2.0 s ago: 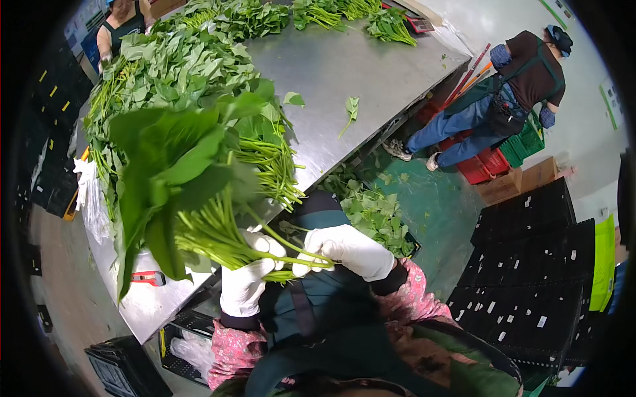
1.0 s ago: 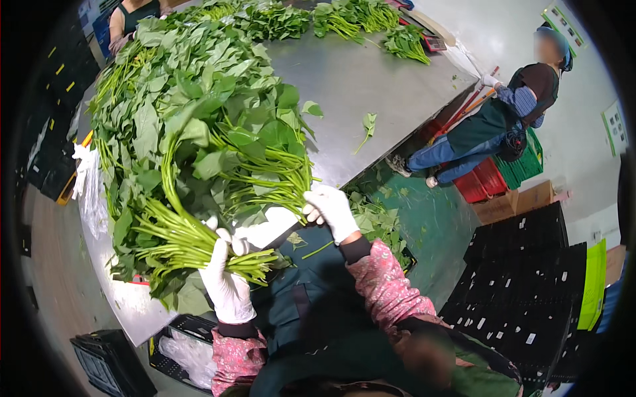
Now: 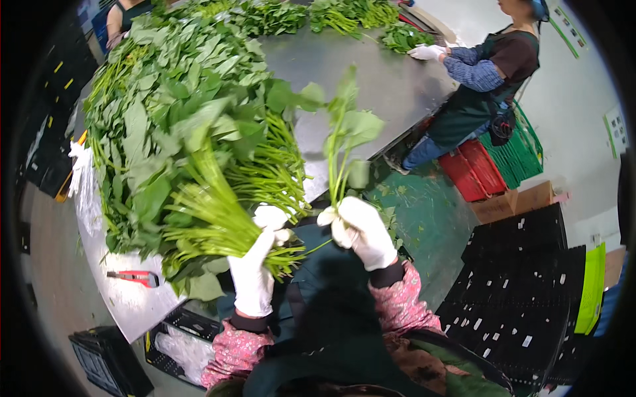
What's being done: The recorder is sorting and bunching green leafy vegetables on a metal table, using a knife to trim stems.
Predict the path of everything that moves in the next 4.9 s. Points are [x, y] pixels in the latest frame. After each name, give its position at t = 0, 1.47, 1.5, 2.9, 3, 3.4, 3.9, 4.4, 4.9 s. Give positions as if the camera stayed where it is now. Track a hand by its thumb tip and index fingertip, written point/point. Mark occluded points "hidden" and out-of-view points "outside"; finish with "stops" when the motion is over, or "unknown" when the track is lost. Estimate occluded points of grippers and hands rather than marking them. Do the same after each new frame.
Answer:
bunch of leafy greens: [204, 213] [188, 219] [183, 224] [155, 244] [150, 246] [171, 228] [198, 217] [206, 215] [209, 214]
thick-stemmed leafy sprig: hidden hidden hidden hidden [290, 123] [324, 110] [335, 107] [333, 102] [292, 119]
left hand: [270, 231]/[263, 220] [260, 235]/[247, 222] [255, 235]/[242, 223] [187, 244]/[184, 224] [184, 246]/[181, 226] [209, 241]/[202, 214] [251, 233]/[240, 218] [261, 232]/[249, 222] [277, 225]/[263, 212]
right hand: [346, 206]/[330, 217] [357, 217]/[357, 198] [345, 225]/[349, 199] [320, 185]/[319, 178] [303, 172]/[309, 161] [352, 158]/[346, 162] [338, 159]/[330, 164] [364, 149]/[353, 146] [339, 191]/[337, 179]

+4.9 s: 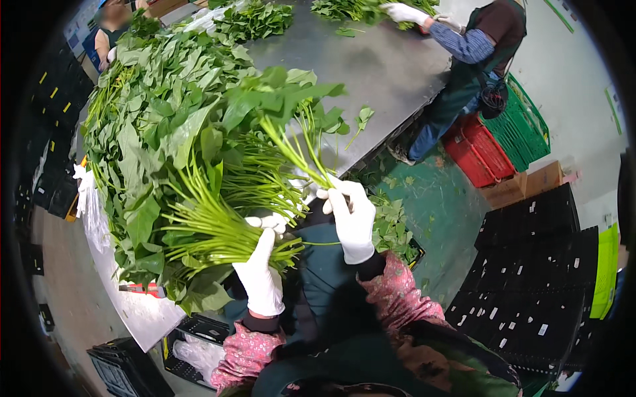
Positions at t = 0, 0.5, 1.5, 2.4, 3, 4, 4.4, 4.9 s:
bunch of leafy greens: [204, 226] [205, 217] [215, 228] [217, 239] [209, 228] [221, 209] [234, 208] [243, 217]
thick-stemmed leafy sprig: [278, 124] [257, 176] [242, 191] [252, 180] hidden hidden hidden hidden
branched leafy sprig: [313, 121] [313, 121] [313, 121] [313, 121] [313, 121] [288, 168] [285, 197] hidden
left hand: [271, 232]/[257, 220] [273, 231]/[256, 216] [267, 235]/[252, 222] [278, 236]/[265, 222] [281, 245]/[265, 229] [287, 230]/[274, 211] [285, 251]/[275, 232] [306, 253]/[287, 229]
right hand: [333, 192]/[330, 179] [299, 253]/[291, 234] [306, 234]/[295, 229] [327, 245]/[317, 228] [310, 242]/[313, 238] [332, 241]/[327, 241] [328, 266]/[327, 267] [320, 246]/[309, 233]

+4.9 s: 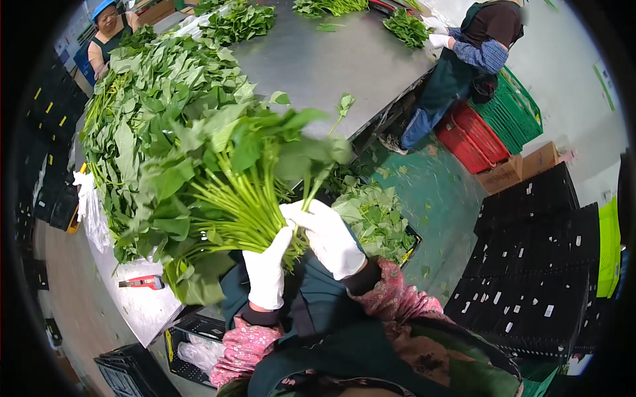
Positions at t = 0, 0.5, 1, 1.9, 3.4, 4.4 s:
bunch of leafy greens: [227, 198] [176, 198] [178, 216] [149, 230] [203, 197] [155, 230]
leafy green sprig: hidden hidden hidden [253, 124] [227, 139] hidden
left hand: [288, 232]/[269, 209] [221, 227]/[210, 209] [222, 234]/[210, 218] [179, 243]/[181, 218] [257, 210]/[243, 194] [210, 215]/[205, 205]
right hand: [298, 221]/[288, 209] [384, 209]/[392, 188] [275, 254]/[274, 245] [306, 139]/[305, 137] [294, 215]/[277, 193] [337, 216]/[329, 192]

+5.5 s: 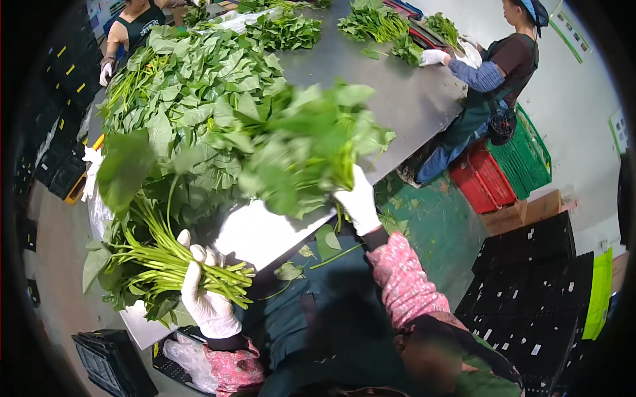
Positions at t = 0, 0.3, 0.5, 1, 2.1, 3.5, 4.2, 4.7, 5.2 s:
bunch of leafy greens: [149, 248] [178, 233] [183, 244] [220, 237] [233, 227] [248, 235] [247, 247] [236, 233] [250, 235]
loose handful of leafy greens: [313, 144] [351, 124] [355, 142] stops
broad-leaved sprig: hidden hidden hidden hidden hidden [271, 189] [337, 197] [282, 195] hidden
left hand: [198, 263]/[188, 234] [226, 254]/[215, 233] [240, 249]/[224, 230] [280, 246]/[266, 230] [298, 237]/[286, 223] [309, 241]/[292, 224] [317, 250]/[304, 239] [308, 246]/[295, 230] [323, 251]/[307, 232]
right hand: [334, 185]/[343, 162] [349, 158]/[362, 150] [369, 163]/[377, 153] [329, 184]/[347, 186] [324, 256]/[323, 247] [343, 266]/[336, 245] [360, 246]/[367, 248] [338, 264]/[337, 245] [351, 251]/[345, 249]

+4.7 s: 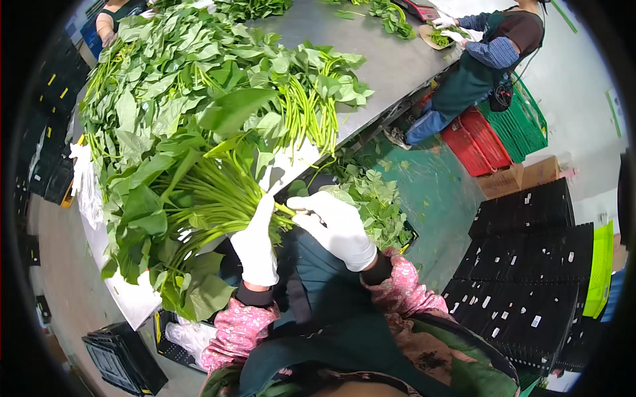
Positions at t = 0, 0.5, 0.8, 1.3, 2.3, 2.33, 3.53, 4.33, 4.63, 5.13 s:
bunch of leafy greens: [199, 198] [211, 199] [205, 197] [204, 190] [180, 196] [182, 199] [233, 182] [192, 189] [183, 184] [203, 185]
curved leafy sprig: hidden hidden hidden hidden [280, 83] [267, 92] hidden hidden hidden hidden
single leaf with stalk: hidden hidden hidden hidden hidden hidden [295, 163] [439, 154] hidden hidden
left hand: [271, 204]/[258, 190] [286, 208]/[269, 191] [278, 211]/[267, 198] [252, 207]/[240, 192] [244, 195]/[235, 186] [244, 193]/[235, 184] [283, 218]/[271, 194] [246, 194]/[240, 181] [242, 195]/[237, 185] [251, 202]/[244, 183]
right hand: [301, 221]/[298, 200] [317, 208]/[311, 205] [306, 214]/[300, 212] [276, 220]/[271, 209] [309, 145]/[312, 141] [301, 159]/[305, 153] [285, 212]/[285, 203] [417, 176]/[402, 174] [346, 165]/[336, 163] [331, 142]/[334, 136]

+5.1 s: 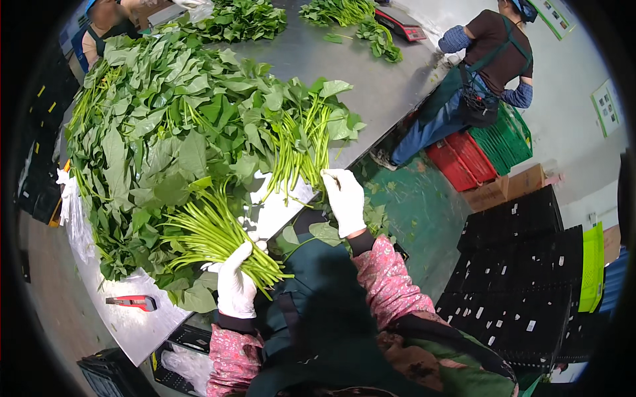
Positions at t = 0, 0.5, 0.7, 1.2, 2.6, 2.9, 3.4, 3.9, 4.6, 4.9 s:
bunch of leafy greens: [199, 228] [164, 247] [174, 243] [183, 242] [190, 232] [187, 236] [196, 233] [161, 250] [174, 242] [175, 240]
leafy green sprig: hidden hidden hidden hidden hidden [293, 143] [230, 187] hidden hidden hidden
left hand: [249, 246]/[240, 224] [224, 253]/[206, 235] [230, 257]/[215, 240] [244, 252]/[230, 235] [238, 252]/[227, 228] [237, 251]/[228, 235] [251, 248]/[230, 225] [210, 252]/[199, 238] [221, 249]/[208, 238] [224, 250]/[211, 236]
right hand: [324, 178]/[327, 172] [273, 184]/[287, 185] [267, 185]/[285, 186] [300, 214]/[294, 216] [292, 180]/[305, 177] [301, 182]/[304, 181] [273, 259]/[276, 253] [353, 217]/[340, 212] [282, 183]/[286, 188] [286, 194]/[272, 203]

